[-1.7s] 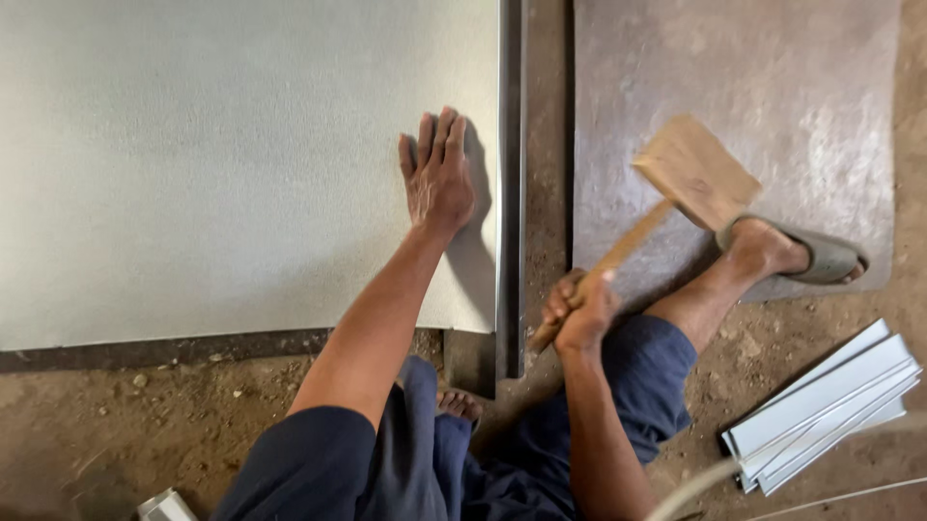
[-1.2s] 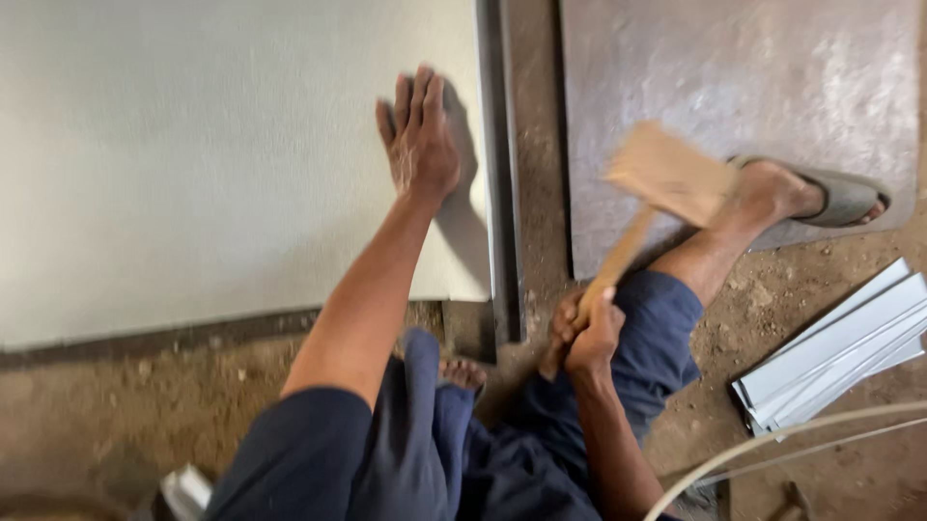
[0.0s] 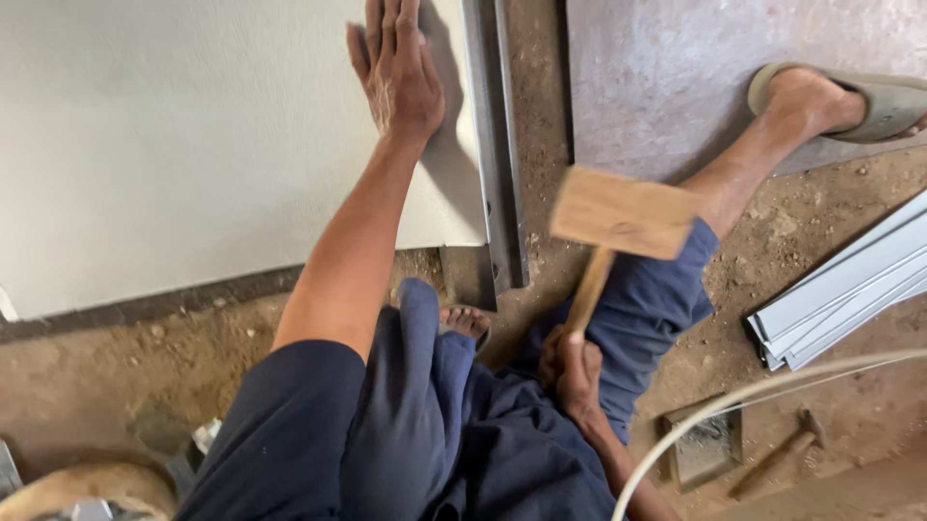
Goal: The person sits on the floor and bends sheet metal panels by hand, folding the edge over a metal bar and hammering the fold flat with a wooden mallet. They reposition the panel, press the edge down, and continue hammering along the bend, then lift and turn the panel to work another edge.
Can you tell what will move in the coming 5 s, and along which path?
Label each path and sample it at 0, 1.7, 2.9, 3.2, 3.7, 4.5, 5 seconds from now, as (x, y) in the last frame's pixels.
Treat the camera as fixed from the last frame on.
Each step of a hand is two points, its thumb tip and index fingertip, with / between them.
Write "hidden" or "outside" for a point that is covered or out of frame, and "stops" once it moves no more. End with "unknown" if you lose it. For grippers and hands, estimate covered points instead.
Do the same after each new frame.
wooden mallet: (614, 234) (591, 176) (591, 176) (591, 176) (591, 176) (602, 187) (509, 225)
notched sheet metal panel: (210, 109) hidden (205, 94) (175, 93) (153, 65) (191, 68) (173, 78)
right hand: (559, 329)/(544, 352) outside (506, 149)/(507, 169) (469, 141)/(479, 174) (470, 133)/(474, 165) (574, 245)/(561, 264) (532, 330)/(529, 328)

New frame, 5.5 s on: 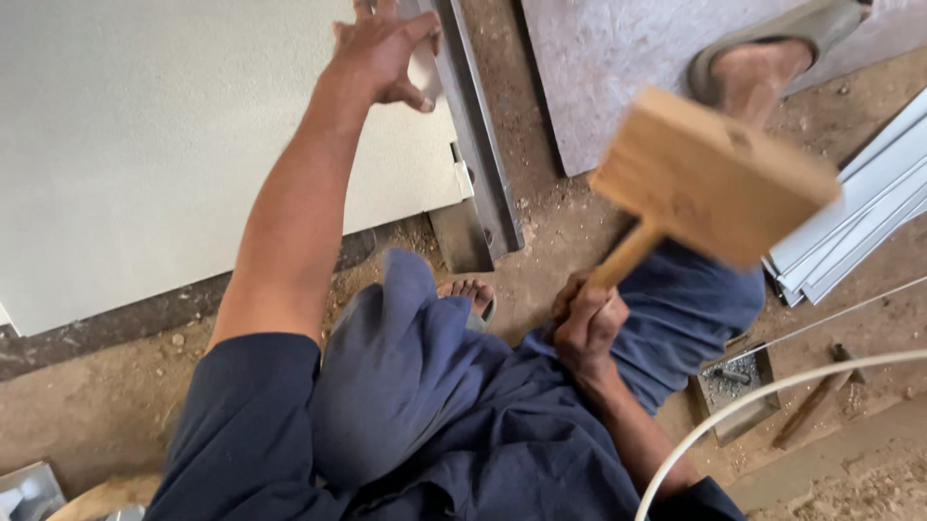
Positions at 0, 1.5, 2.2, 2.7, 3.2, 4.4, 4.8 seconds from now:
wooden mallet: (690, 200) (508, 103) outside outside outside outside outside
notched sheet metal panel: (174, 109) (139, 99) (153, 92) (150, 85) (155, 86) (167, 66) (156, 65)
left hand: (427, 110)/(438, 21) outside outside outside outside outside outside
right hand: (575, 272)/(559, 294) (522, 179)/(524, 211) outside outside outside (493, 26)/(495, 52) (510, 71)/(513, 117)

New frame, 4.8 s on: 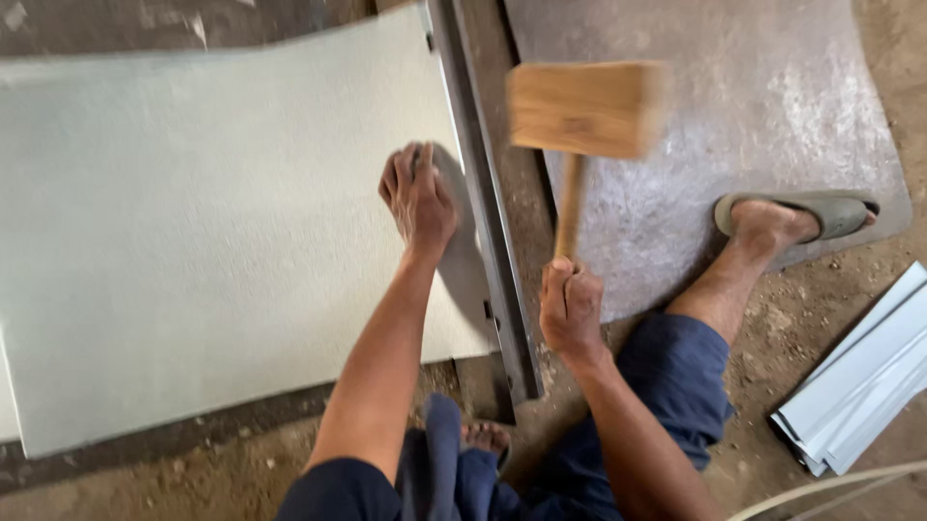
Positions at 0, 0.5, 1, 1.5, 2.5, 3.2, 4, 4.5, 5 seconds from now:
wooden mallet: (579, 136) (554, 204) (529, 276) (567, 315) (648, 107) (521, 42) (496, 75) (506, 117) (534, 151)
notched sheet metal panel: (232, 232) (249, 218) (256, 215) (258, 231) (217, 233) (223, 232) (221, 247) (219, 244) (222, 235)
left hand: (431, 166)/(427, 138) (430, 173)/(430, 146) (434, 172)/(471, 156) (427, 185)/(466, 158) (434, 170)/(439, 134) stops
right hand: (542, 258)/(542, 294) (559, 325)/(556, 353) (562, 379)/(561, 404) (569, 405)/(560, 430) (553, 227)/(541, 254) (534, 152)/(522, 184) (540, 163)/(532, 181) (547, 210)/(541, 228) (556, 250)/(545, 267)

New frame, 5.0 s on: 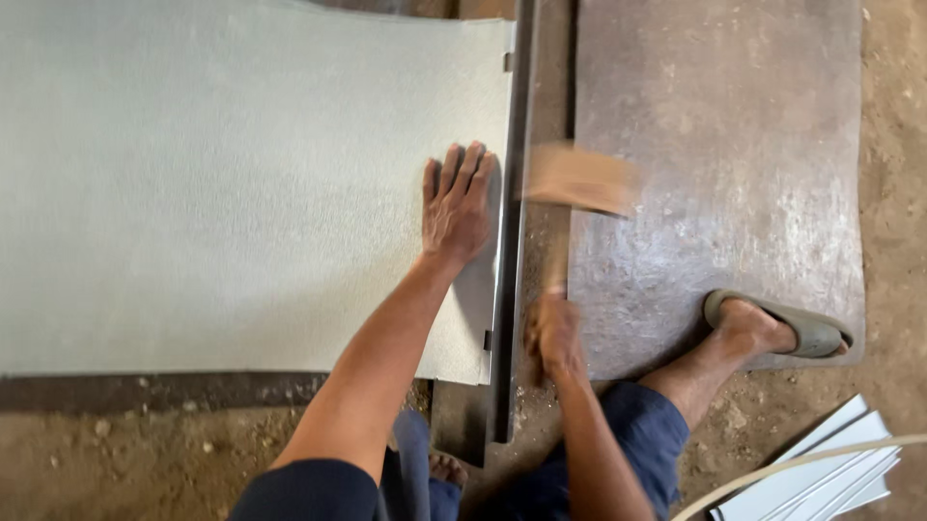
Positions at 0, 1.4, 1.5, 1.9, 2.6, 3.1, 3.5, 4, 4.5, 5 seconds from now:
wooden mallet: (572, 200) (552, 312) (651, 324) (546, 332) (552, 359) (530, 367) (556, 405) (604, 436) (537, 416) (707, 505)
notched sheet metal panel: (239, 188) (259, 211) (264, 222) (269, 221) (272, 218) (280, 218) (279, 226) (261, 228) (249, 228) (266, 224)
left hand: (470, 190)/(488, 156) (472, 189)/(492, 157) (471, 191)/(489, 158) (469, 196)/(489, 163) (500, 228)/(516, 184) (470, 290)/(501, 238) (471, 292)/(505, 237) (469, 293)/(504, 238) (472, 291)/(510, 234) (468, 297)/(504, 240)
right hand: (565, 300)/(550, 313) (560, 397)/(537, 411) (576, 399)/(551, 407) (564, 424)/(546, 443) (536, 455)/(524, 486) (521, 457)/(506, 492) (541, 515)/outside outside outside outside

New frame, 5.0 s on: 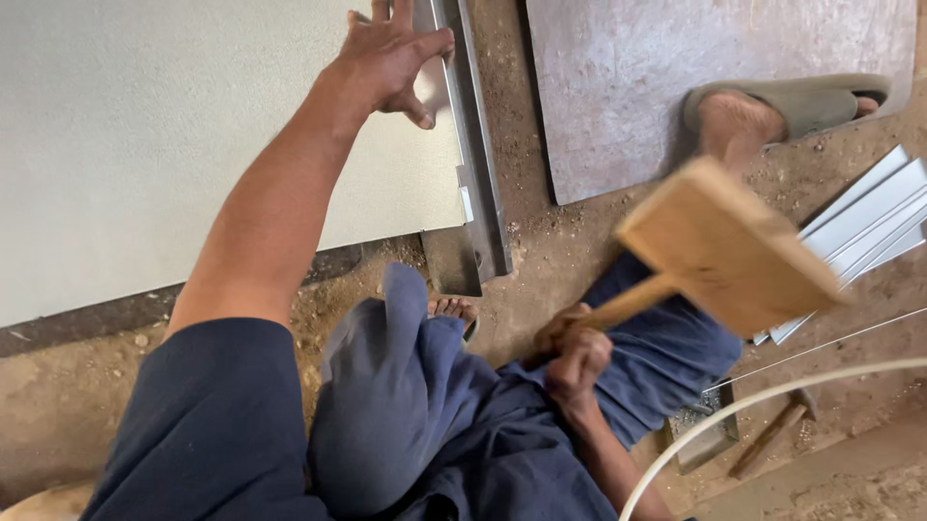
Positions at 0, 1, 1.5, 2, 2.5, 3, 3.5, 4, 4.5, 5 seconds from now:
wooden mallet: (705, 263) (533, 213) (518, 168) outside outside outside outside outside outside outside
notched sheet metal panel: (181, 101) (170, 45) (121, 79) (129, 76) (124, 59) (140, 65) (137, 66) (143, 79) (143, 77) (153, 72)
left hand: (428, 130)/(449, 52) (422, 125)/(446, 49) (436, 79)/outside (440, 84)/outside (429, 80)/outside (428, 77)/(450, 6) (433, 81)/outside (444, 45)/outside outside outside
right hand: (578, 312)/(555, 323) (546, 306)/(536, 337) (528, 257)/(523, 281) (510, 30)/(503, 72) outside outside outside outside (493, 31)/(492, 78) (527, 128)/(525, 177)

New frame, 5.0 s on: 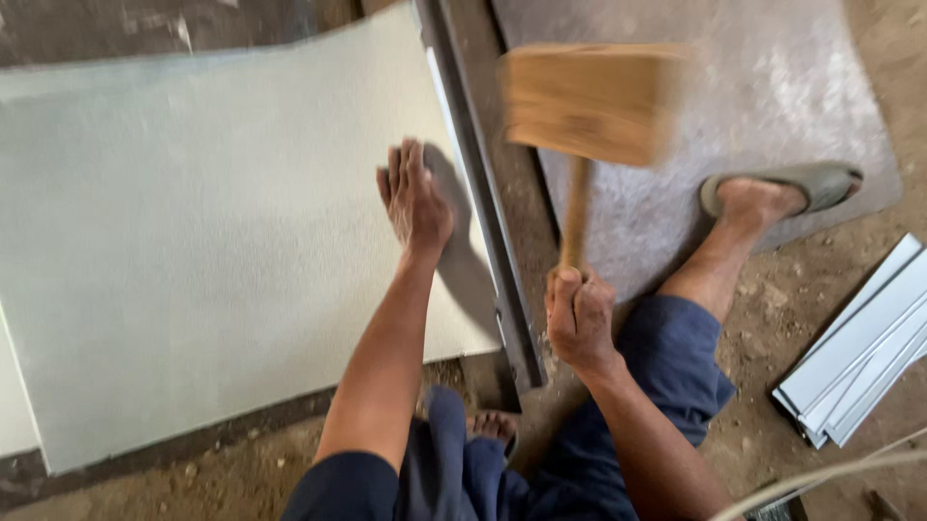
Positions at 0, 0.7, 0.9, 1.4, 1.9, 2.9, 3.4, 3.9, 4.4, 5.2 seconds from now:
wooden mallet: (587, 130) (532, 276) (611, 306) (694, 187) (562, 116) (592, 47) (564, 62) (548, 124) (515, 188) (659, 250)
notched sheet metal panel: (239, 246) (257, 230) (247, 228) (235, 236) (231, 246) (232, 246) (229, 246) (230, 243) (236, 242) (254, 253)
left hand: (423, 166)/(415, 132) (426, 173)/(420, 141) (423, 167)/(420, 136) (438, 170)/(430, 134) (436, 171)/(428, 137) stops
right hand: (547, 267)/(550, 306) (585, 382)/(579, 399) (578, 388)/(575, 411) (578, 298)/(561, 316) (556, 226)/(541, 249) (532, 158)/(520, 183) (542, 160)/(529, 183) (560, 217)/(546, 242) (568, 269)/(557, 293) (580, 345)/(562, 368)

